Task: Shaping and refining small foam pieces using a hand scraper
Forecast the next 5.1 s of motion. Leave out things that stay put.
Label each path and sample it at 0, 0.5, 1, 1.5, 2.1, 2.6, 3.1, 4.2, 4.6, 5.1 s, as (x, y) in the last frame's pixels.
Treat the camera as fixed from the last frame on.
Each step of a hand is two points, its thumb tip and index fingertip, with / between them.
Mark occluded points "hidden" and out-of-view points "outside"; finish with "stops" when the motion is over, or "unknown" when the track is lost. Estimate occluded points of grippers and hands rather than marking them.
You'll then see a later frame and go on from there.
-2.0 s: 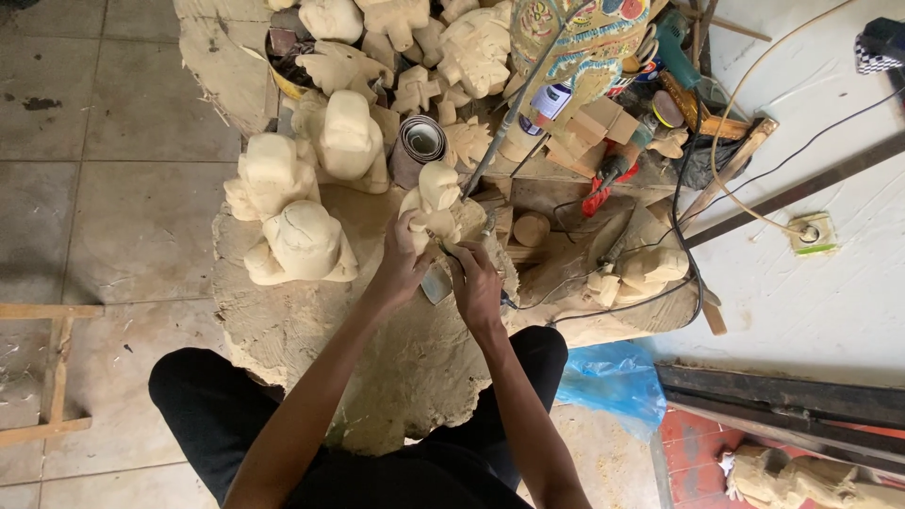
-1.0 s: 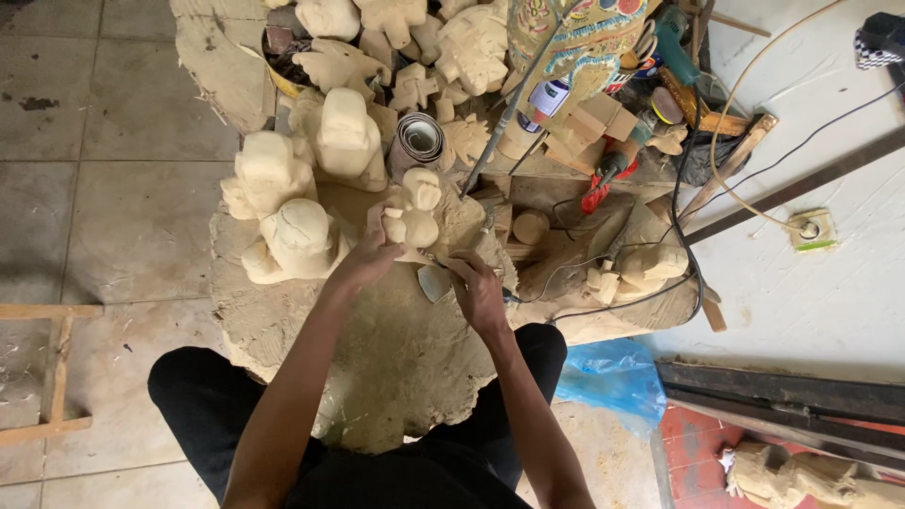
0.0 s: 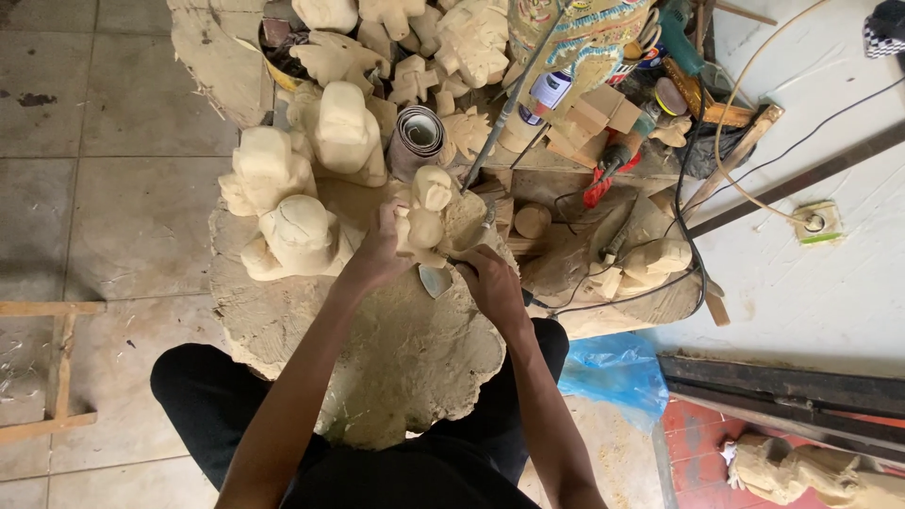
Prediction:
black-handled carving tool: (464, 266) (464, 269) (467, 272) (462, 271) (460, 268) (457, 269) (459, 273) (452, 252) stops
right hand: (454, 265)/(453, 259) (455, 266)/(451, 259) (457, 267)/(454, 256) (449, 270)/(449, 261) (446, 267)/(446, 260) (444, 272)/(447, 263) (443, 275)/(443, 264) (446, 253)/(445, 247) stops

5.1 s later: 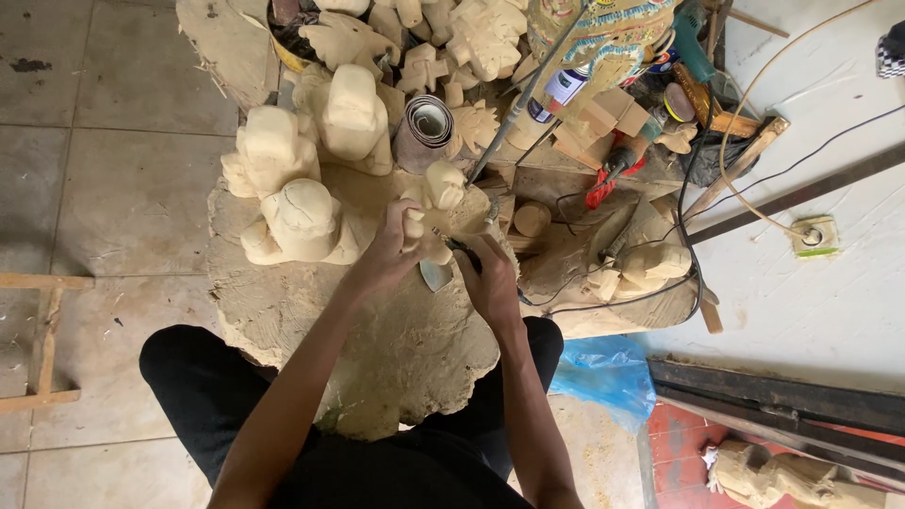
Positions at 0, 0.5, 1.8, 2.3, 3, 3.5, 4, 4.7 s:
left hand: (430, 250)/(422, 211) (428, 257)/(414, 195) (448, 266)/(422, 202) (448, 264)/(421, 202) (449, 264)/(422, 201) (443, 269)/(414, 210) (426, 254)/(414, 196) (429, 245)/(432, 200)

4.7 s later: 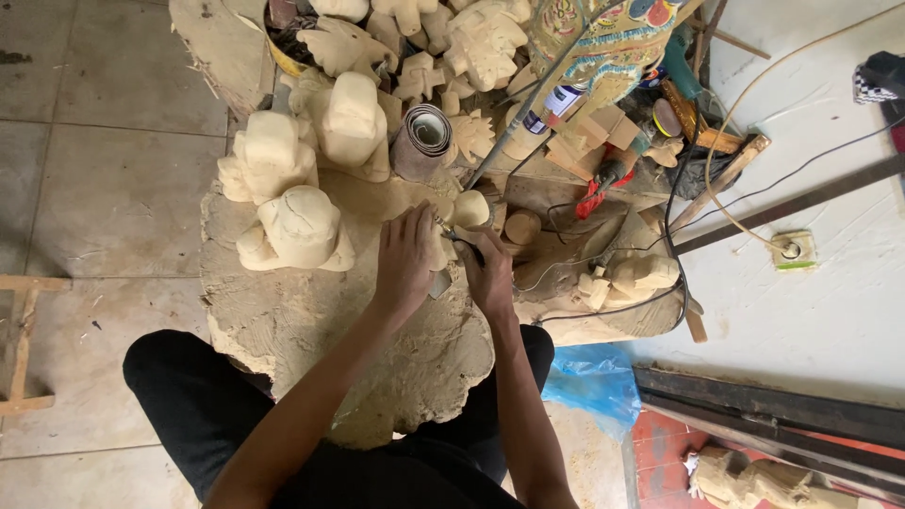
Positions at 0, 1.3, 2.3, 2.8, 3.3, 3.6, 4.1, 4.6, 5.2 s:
small pale carved figurine: (443, 222) (442, 224) (436, 234) (433, 231) (431, 234) (432, 230) (432, 229) (434, 233) (432, 238)
black-handled carving tool: (468, 246) (492, 251) (479, 250) stops
left hand: (428, 253)/(433, 209) (439, 264)/(427, 192) (435, 268)/(446, 211) (430, 266)/(442, 210) (431, 267)/(443, 211) (432, 267)/(443, 211) (437, 263)/(445, 207) (433, 267)/(448, 215) (433, 274)/(444, 217)
right hand: (455, 242)/(456, 231) (483, 245)/(483, 235) (463, 245)/(465, 243) (461, 246)/(465, 244) (463, 248)/(467, 243) (459, 249)/(462, 242) (462, 253)/(467, 243) stops

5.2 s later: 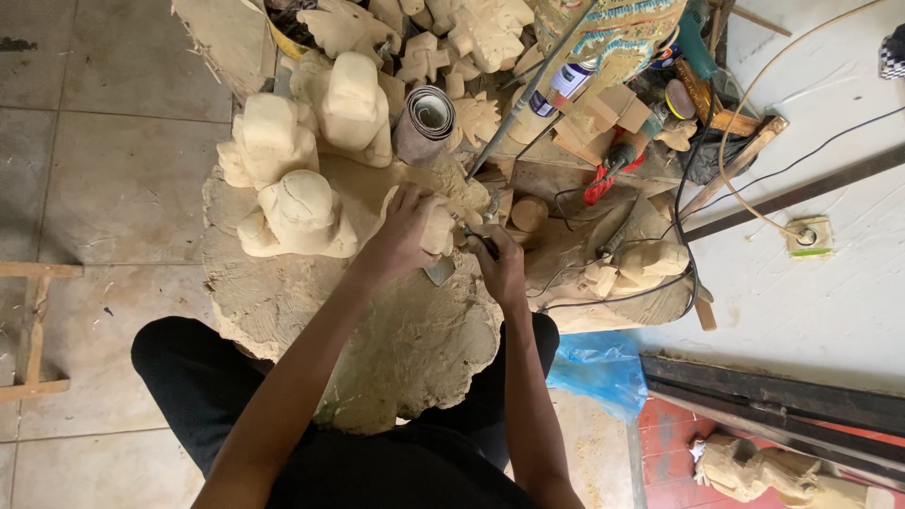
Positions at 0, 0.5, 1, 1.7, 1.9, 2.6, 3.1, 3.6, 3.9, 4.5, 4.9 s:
left hand: (435, 262)/(446, 204) (433, 262)/(445, 204) (435, 261)/(446, 204) (434, 261)/(446, 206) (435, 260)/(447, 203) (436, 256)/(446, 197) (437, 257)/(447, 197) (434, 257)/(444, 199) (436, 254)/(444, 200) (439, 254)/(444, 196) (447, 255)/(455, 187)
right hand: (470, 237)/(474, 230) (462, 247)/(468, 241) (470, 240)/(473, 232) (464, 246)/(468, 239) (463, 246)/(465, 240) (462, 254)/(463, 246) (474, 232)/(479, 223) (465, 235)/(472, 224) (455, 247)/(459, 234) (463, 249)/(466, 238) (467, 241)/(468, 231)

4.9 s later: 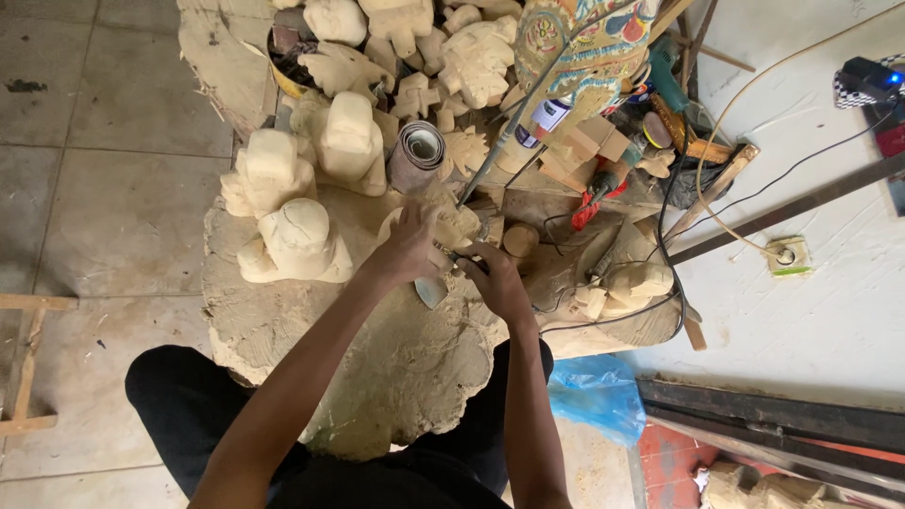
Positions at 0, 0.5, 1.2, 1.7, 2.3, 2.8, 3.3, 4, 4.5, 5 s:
left hand: (439, 276)/(445, 211) (441, 278)/(436, 200) (445, 276)/(436, 215) (428, 236)/(436, 204) (426, 230)/(436, 202) (428, 228)/(439, 201) (423, 231)/(434, 210) (425, 235)/(437, 214) stops

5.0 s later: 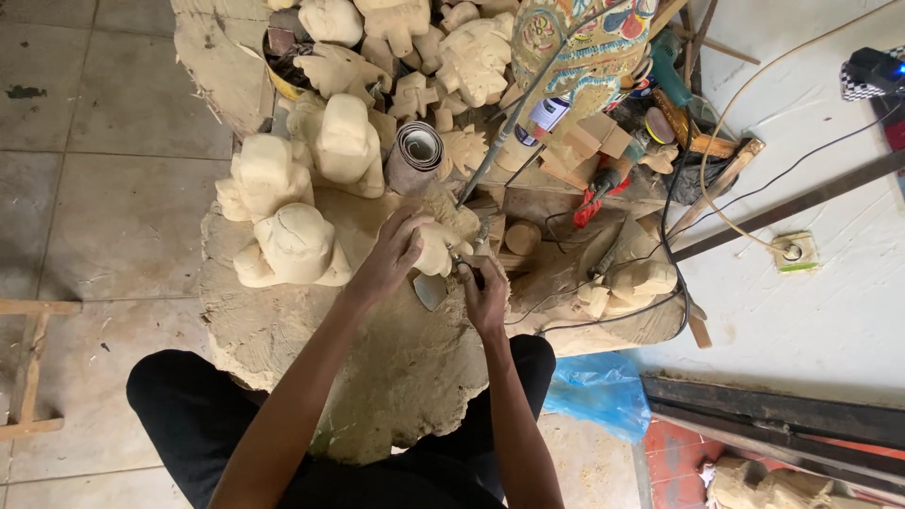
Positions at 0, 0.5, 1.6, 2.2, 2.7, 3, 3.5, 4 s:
left hand: (422, 244)/(433, 219) (420, 241)/(431, 216) (441, 288)/(431, 228) (435, 277)/(409, 230) (440, 282)/(420, 234) (441, 283)/(421, 235) (442, 284)/(424, 234) (436, 280)/(412, 232)
right hand: (460, 262)/(460, 262) (460, 260)/(459, 255) (473, 253)/(475, 245) (471, 257)/(473, 247) (464, 258)/(466, 249) (464, 257)/(467, 249) (462, 260)/(464, 252) (473, 257)/(476, 249)

